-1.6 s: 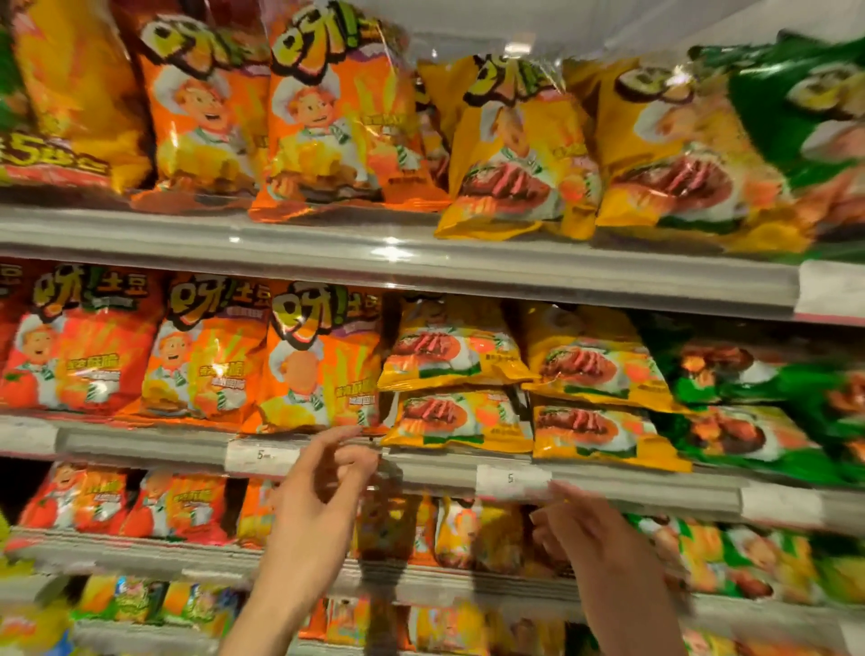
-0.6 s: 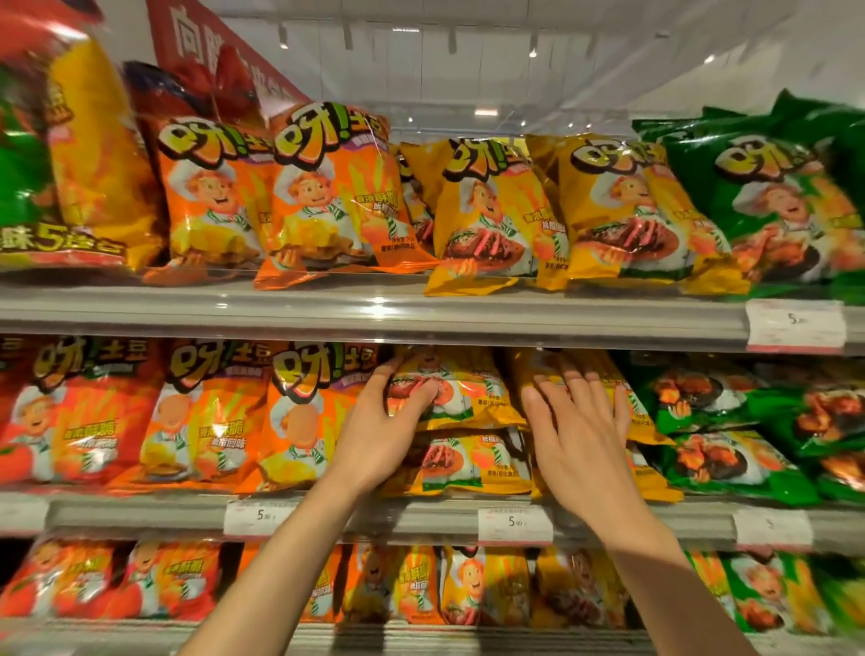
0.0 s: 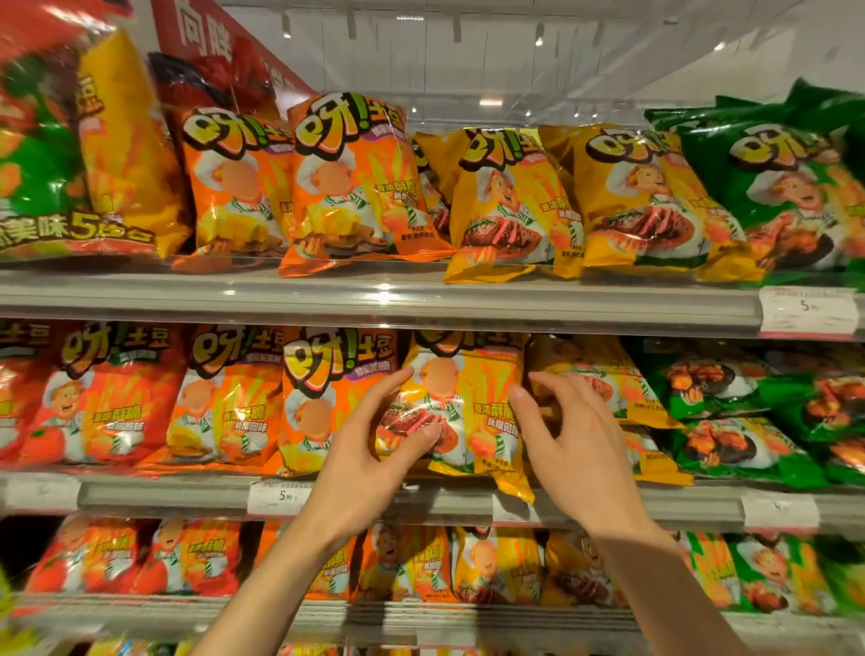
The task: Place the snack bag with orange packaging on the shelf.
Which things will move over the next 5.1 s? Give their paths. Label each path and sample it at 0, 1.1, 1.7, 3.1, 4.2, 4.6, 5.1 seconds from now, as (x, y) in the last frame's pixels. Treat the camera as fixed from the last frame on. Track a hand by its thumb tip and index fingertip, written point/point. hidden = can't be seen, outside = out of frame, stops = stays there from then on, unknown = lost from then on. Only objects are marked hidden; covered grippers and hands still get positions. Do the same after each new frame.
yellow-orange snack bag: (457, 410) (427, 425) (364, 430) (333, 432) (367, 437) (432, 405) (454, 398)
yellow-orange snack bag: (474, 440) (474, 440) (474, 440) (445, 386) (469, 381) hidden hidden
left hand: (434, 428)/(417, 370) (409, 397)/(357, 343) (342, 408)/(297, 345) (301, 420)/(261, 353) (350, 427)/(301, 357) (415, 394)/(373, 346) (445, 425)/(418, 357)
right hand: (519, 389)/(530, 370) (484, 414)/(498, 371) (485, 410)/(487, 384) (434, 404)/(475, 371) (456, 411)/(469, 381) (452, 391)/(496, 355) (469, 419)/(486, 361)

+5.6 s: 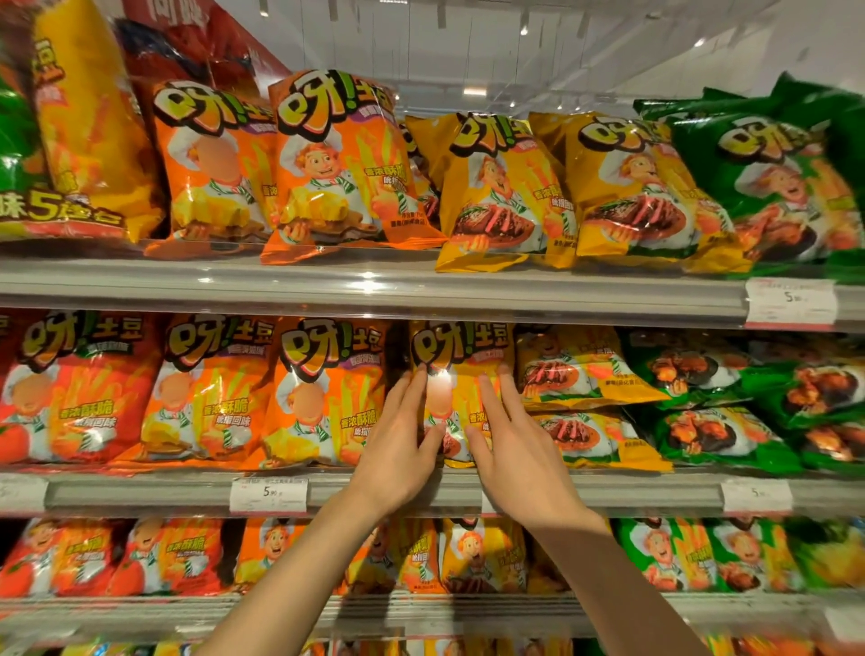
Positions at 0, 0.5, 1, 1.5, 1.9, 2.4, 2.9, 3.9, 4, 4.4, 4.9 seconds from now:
yellow-orange snack bag: (581, 367) (581, 367) (581, 367) (581, 367) (581, 367) (582, 371) (594, 395) (489, 427) (483, 424) stops
yellow-orange snack bag: (595, 440) (595, 440) (595, 440) (595, 440) (595, 440) (595, 440) (595, 440) (595, 440) (577, 407) (563, 405) (577, 400)
left hand: (443, 418)/(421, 359) (385, 483)/(388, 454) (429, 514)/(420, 485) (550, 398)/(523, 368) (542, 381)/(527, 361) (520, 359)/(524, 370) (580, 374)/(537, 349) (492, 413)/(446, 372) (489, 411)/(441, 371) (479, 412)/(444, 373) (467, 401)/(426, 370)
right hand: (467, 424)/(484, 369) (492, 510)/(492, 481) (636, 548)/(624, 519) (682, 407)/(670, 383) (594, 386)/(621, 353) (623, 377)/(633, 352) (665, 416)/(670, 379) (572, 396)/(572, 368) (569, 383)/(581, 365) (533, 398)/(576, 370) (562, 372)/(590, 354)

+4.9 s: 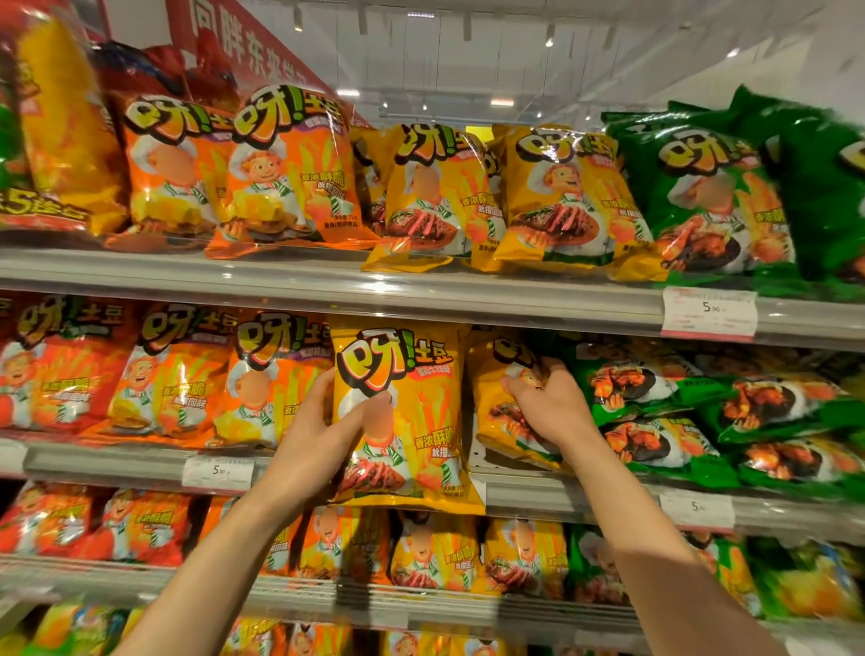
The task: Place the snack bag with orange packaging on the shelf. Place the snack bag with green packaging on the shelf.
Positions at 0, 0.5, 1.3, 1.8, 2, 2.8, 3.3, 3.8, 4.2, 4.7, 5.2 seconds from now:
yellow-orange snack bag: (403, 413) (394, 411) (403, 410) (404, 412) (409, 420) (498, 398) (498, 398) (501, 401) stops
yellow-orange snack bag: (520, 403) (514, 403) (506, 382) (507, 383) (516, 383) hidden hidden hidden hidden hidden hidden
left hand: (384, 392)/(349, 361) (372, 389)/(345, 352) (387, 393)/(363, 356) (390, 397)/(366, 362) (393, 413)/(373, 373) (414, 407)/(382, 365) (423, 422)/(380, 361) (422, 425)/(377, 362) (391, 427)/(380, 398) (435, 534)/(434, 510) (597, 509)/(582, 482)
right hand: (504, 374)/(540, 359) (496, 378)/(534, 359) (483, 392)/(518, 357) (491, 393)/(511, 368) (492, 406)/(497, 374) (522, 387)/(541, 355) (468, 407)/(518, 356) (472, 412)/(523, 353) (484, 451)/(501, 398) (609, 587)/(608, 559) (774, 549)/(761, 526)

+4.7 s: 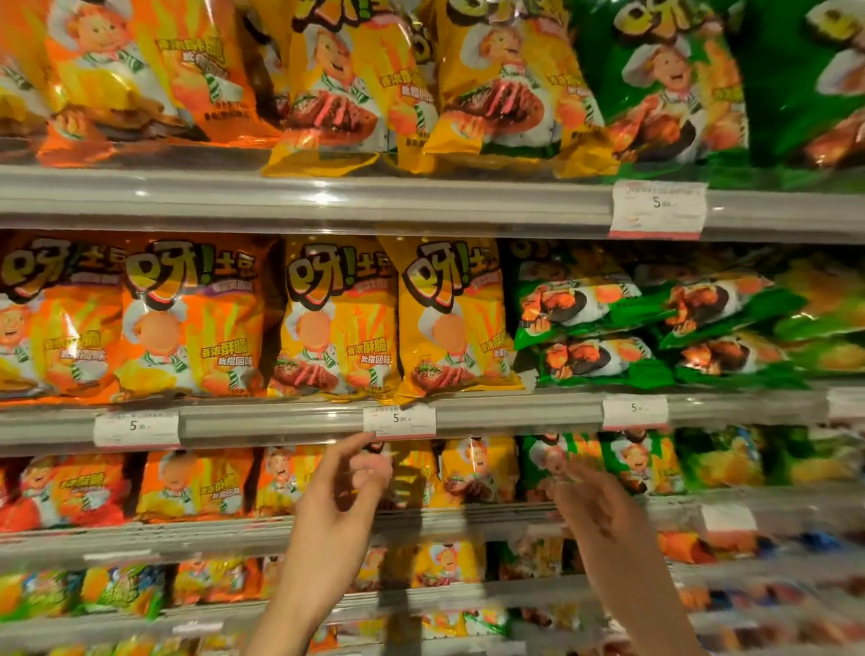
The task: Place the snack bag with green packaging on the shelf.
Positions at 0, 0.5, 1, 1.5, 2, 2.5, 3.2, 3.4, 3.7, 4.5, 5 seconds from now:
green snack bag: (578, 298) (578, 298) (578, 298) (593, 292) (624, 303) (639, 326) (537, 349) (495, 349) stops
green snack bag: (599, 360) (599, 360) (599, 360) (599, 360) (599, 360) (599, 360) (599, 360) (599, 360) (587, 329) (596, 311) (587, 302)
left hand: (384, 463)/(381, 440) (545, 421)/(531, 396) (586, 315)/(533, 284) (588, 281)/(540, 259) (614, 302)/(584, 263) (625, 298)/(550, 274) (514, 334)/(498, 327) (478, 337)/(452, 309) (475, 328)/(430, 298) (490, 326)/(413, 297) (482, 329)/(424, 299)
right hand: (557, 489)/(556, 465) (705, 438)/(694, 419) (727, 345)/(716, 318) (663, 322)/(676, 290) (739, 295)/(689, 278) (700, 325)/(668, 311) (597, 365)/(590, 345) (585, 337)/(582, 302) (553, 306)/(583, 311) (568, 295)/(580, 261) (556, 304)/(577, 289)

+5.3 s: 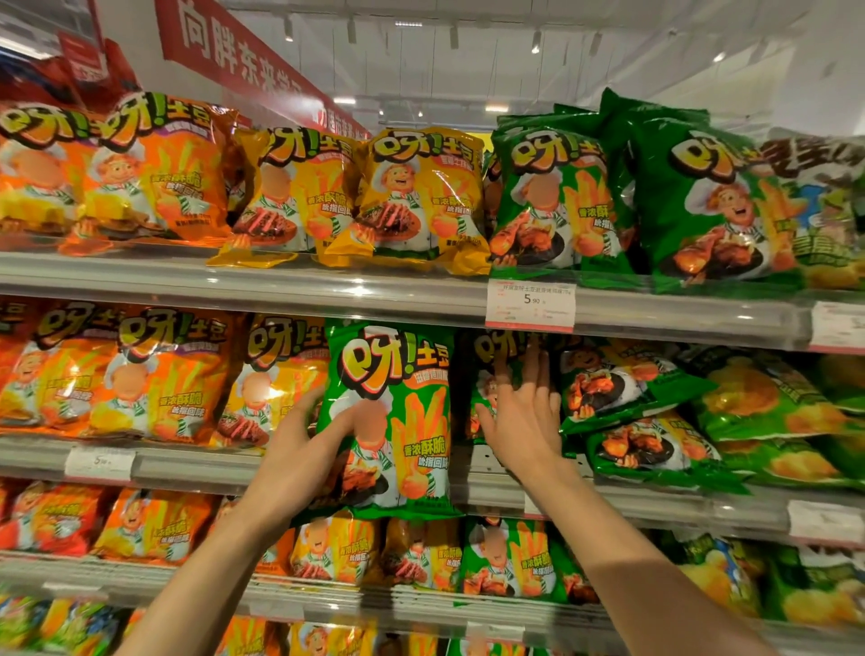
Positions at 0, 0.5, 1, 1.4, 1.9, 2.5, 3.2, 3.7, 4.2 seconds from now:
green snack bag: (392, 419) (392, 419) (483, 413) (499, 398) (517, 399) stops
left hand: (363, 398)/(335, 368) (361, 405)/(332, 372) (467, 396)/(417, 347) (493, 390)/(449, 338) (512, 397)/(480, 351) (448, 463)/(454, 444) (579, 501)/(579, 489) (609, 431)/(603, 417) (602, 402)/(581, 378)
right hand: (482, 403)/(502, 390) (480, 386)/(489, 367) (504, 398)/(539, 363) (518, 404)/(532, 354) (528, 433)/(528, 392) (570, 487)/(555, 477) (763, 554)/(744, 544) (810, 493)/(795, 473) (651, 367)/(665, 353)

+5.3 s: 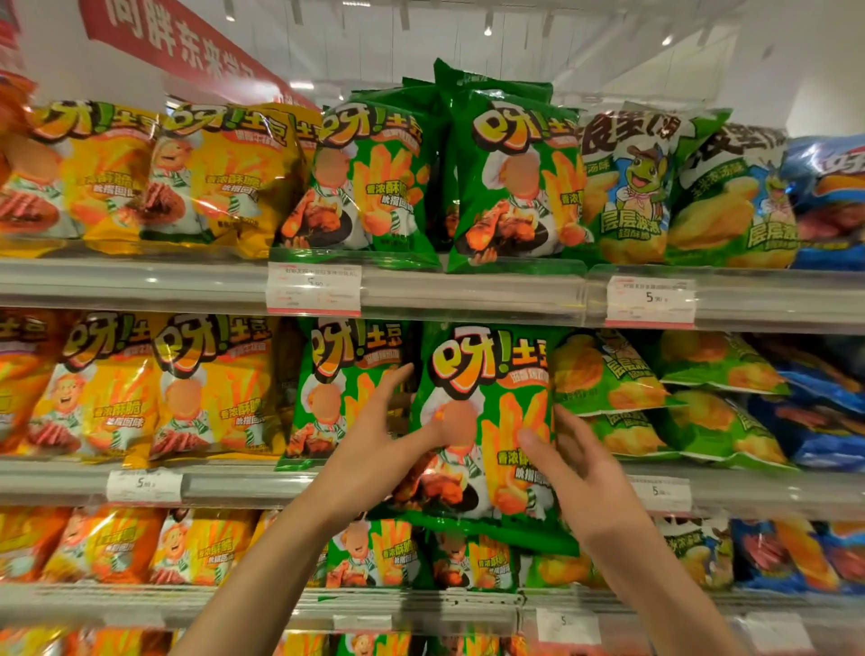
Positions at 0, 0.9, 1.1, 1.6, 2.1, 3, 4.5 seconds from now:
green snack bag: (484, 426) (345, 429) (336, 428) (329, 427) (340, 429) (426, 417) (465, 395)
green snack bag: hidden (477, 402) (488, 401) (468, 377) (468, 381) hidden hidden
left hand: (460, 417)/(416, 354) (320, 412)/(285, 356) (312, 411)/(272, 353) (302, 409)/(265, 354) (315, 417)/(280, 360) (414, 404)/(361, 346) (359, 417)/(329, 362)
right hand: (522, 431)/(543, 393) (436, 392)/(489, 360) (450, 376)/(488, 366) (438, 351)/(477, 323) (435, 385)/(487, 332) (431, 419)/(485, 365) (428, 418)/(488, 359)

